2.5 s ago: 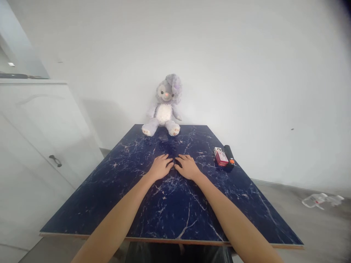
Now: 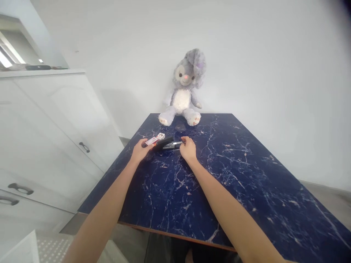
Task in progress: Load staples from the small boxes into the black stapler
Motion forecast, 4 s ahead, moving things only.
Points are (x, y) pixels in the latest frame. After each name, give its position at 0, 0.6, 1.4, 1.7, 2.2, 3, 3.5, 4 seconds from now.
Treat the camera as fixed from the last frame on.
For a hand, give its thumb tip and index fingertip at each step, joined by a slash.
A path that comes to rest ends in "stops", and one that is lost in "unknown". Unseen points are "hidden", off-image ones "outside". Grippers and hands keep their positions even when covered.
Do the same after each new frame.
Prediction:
black stapler with orange button: (166, 145) (165, 145) (166, 145) (166, 144) (167, 145) (173, 142) (183, 146) (172, 143)
small red and white staple box: (151, 141) (146, 139) (148, 139) (151, 138) (140, 144) stops
left hand: (153, 145)/(148, 139) (143, 141)/(142, 138) (145, 141)/(145, 137) (148, 141)/(148, 137) (151, 143)/(153, 141) (176, 131)/(176, 129) (169, 144)/(164, 142) (171, 146)/(169, 148)
right hand: (184, 145)/(181, 139) (184, 144)/(180, 142) (183, 149)/(176, 145) (183, 144)/(180, 140) (188, 139)/(189, 137) (188, 143)/(187, 143) (187, 142)/(187, 143) (182, 148)/(181, 146)

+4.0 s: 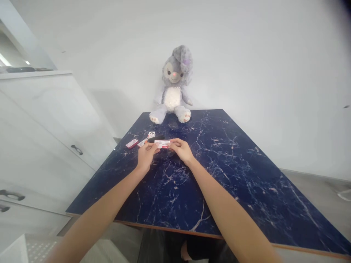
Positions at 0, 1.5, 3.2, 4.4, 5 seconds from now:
right hand: (169, 145)/(169, 143) (173, 139)/(175, 142) (175, 146)/(172, 142) (169, 149)/(168, 135) (166, 154)/(164, 137)

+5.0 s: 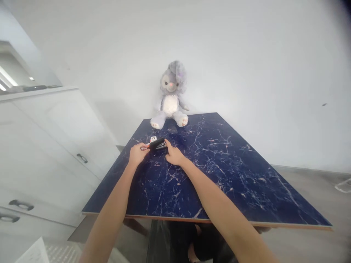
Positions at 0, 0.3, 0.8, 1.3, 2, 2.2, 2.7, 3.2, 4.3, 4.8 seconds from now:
black stapler with orange button: (157, 145) (155, 145) (158, 140) (156, 136) (159, 138) (159, 138) (159, 138) (158, 140) (155, 142) (154, 142)
small red and white staple box: (135, 147) (135, 147) (135, 147) (135, 147) (140, 144) (137, 146) (161, 143) (160, 149) (160, 149) (156, 151)
small red and white staple box: hidden hidden (151, 152) (151, 152) (151, 152) (151, 164) (174, 142) (171, 145) (164, 146) (167, 146)
left hand: (148, 148)/(147, 147) (148, 151)/(148, 145) (147, 148)/(150, 144) (148, 147)/(151, 145) (143, 145)/(144, 144) (139, 149)/(139, 144) (161, 148)/(160, 143) (161, 148)/(158, 141) (154, 146)/(152, 146) (159, 158)/(155, 139)
right hand: (168, 154)/(165, 139) (168, 152)/(164, 144) (164, 148)/(169, 137) (159, 153)/(162, 140) (157, 157)/(159, 153) (153, 167)/(155, 162) (174, 144)/(176, 144) (173, 146)/(173, 146) (162, 155)/(162, 154) (170, 147)/(168, 142)

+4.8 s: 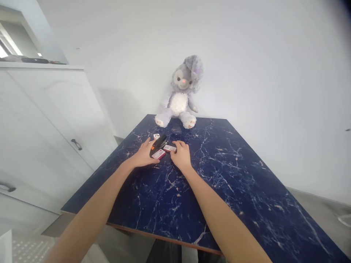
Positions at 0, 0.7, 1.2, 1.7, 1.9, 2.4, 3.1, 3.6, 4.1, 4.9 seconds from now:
black stapler with orange button: (159, 144) (159, 139) (166, 141) (196, 168) (198, 166) (198, 159) (191, 163) (188, 164) (200, 166) (200, 166)
small red and white staple box: (159, 154) (173, 179) stops
small red and white staple box: (170, 148) (163, 146) (164, 151) (191, 180) (191, 180) (191, 180) (191, 180) (193, 181) (189, 161) (188, 163)
left hand: (159, 161)/(157, 139) (148, 137)/(149, 133) (162, 140)/(163, 137) (182, 158)/(187, 154) (178, 161)/(182, 153) (176, 158)/(176, 154) (175, 158)/(174, 154) (173, 153)/(176, 151) (178, 159)/(183, 153) (184, 163)/(185, 157)
right hand: (174, 150)/(172, 144) (171, 154)/(166, 147) (173, 153)/(169, 149) (198, 169)/(193, 162) (196, 168)/(196, 164) (201, 164)/(196, 156) (214, 164)/(210, 163) (192, 186)/(185, 172) (196, 169)/(194, 154) (194, 169)/(192, 157)

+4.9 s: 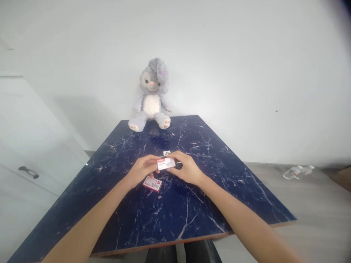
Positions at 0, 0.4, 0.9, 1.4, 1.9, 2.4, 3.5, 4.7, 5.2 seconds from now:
small red and white staple box: (166, 163) (164, 161) (160, 155) (161, 158) (161, 158) (159, 153) (163, 159) (165, 154) (163, 157)
silver strip of staples: hidden hidden hidden hidden hidden (180, 147) (176, 153) hidden hidden
left hand: (160, 165)/(162, 158) (156, 160)/(158, 157) (150, 153)/(153, 152) (158, 160)/(156, 155) (156, 158)/(155, 152) (152, 155)/(152, 151) (160, 160)/(158, 153) (156, 157)/(155, 153) (155, 156)/(155, 152)
right hand: (170, 168)/(167, 157) (169, 167)/(168, 151) (175, 161)/(171, 153) (173, 163)/(170, 161) (174, 161)/(174, 161) (183, 150)/(185, 152) (175, 154)/(174, 154) (179, 151)/(178, 156) (177, 153)/(176, 159)

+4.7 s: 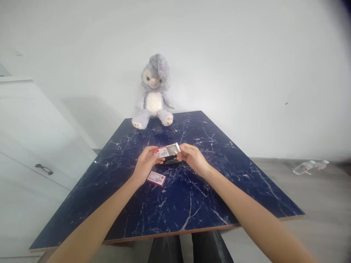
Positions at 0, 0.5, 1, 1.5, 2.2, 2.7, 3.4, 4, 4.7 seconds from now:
small red and white staple box: (167, 150) (165, 153) (165, 152) (168, 154) (167, 152) (168, 154) (167, 156) (174, 173) (174, 173)
left hand: (158, 154)/(158, 150) (157, 153)/(157, 149) (158, 154)/(158, 149) (163, 157)/(162, 151) (161, 156)/(160, 151) (163, 158)/(162, 152) (163, 158)/(164, 155) (157, 156)/(158, 152) (162, 161)/(162, 155)
right hand: (181, 148)/(180, 153) (179, 149)/(178, 155) (176, 153)/(176, 158) (178, 150)/(176, 156) (180, 147)/(177, 151) (178, 149)/(176, 156) (177, 150)/(177, 158) (191, 148)/(190, 149) (186, 159)/(184, 157)

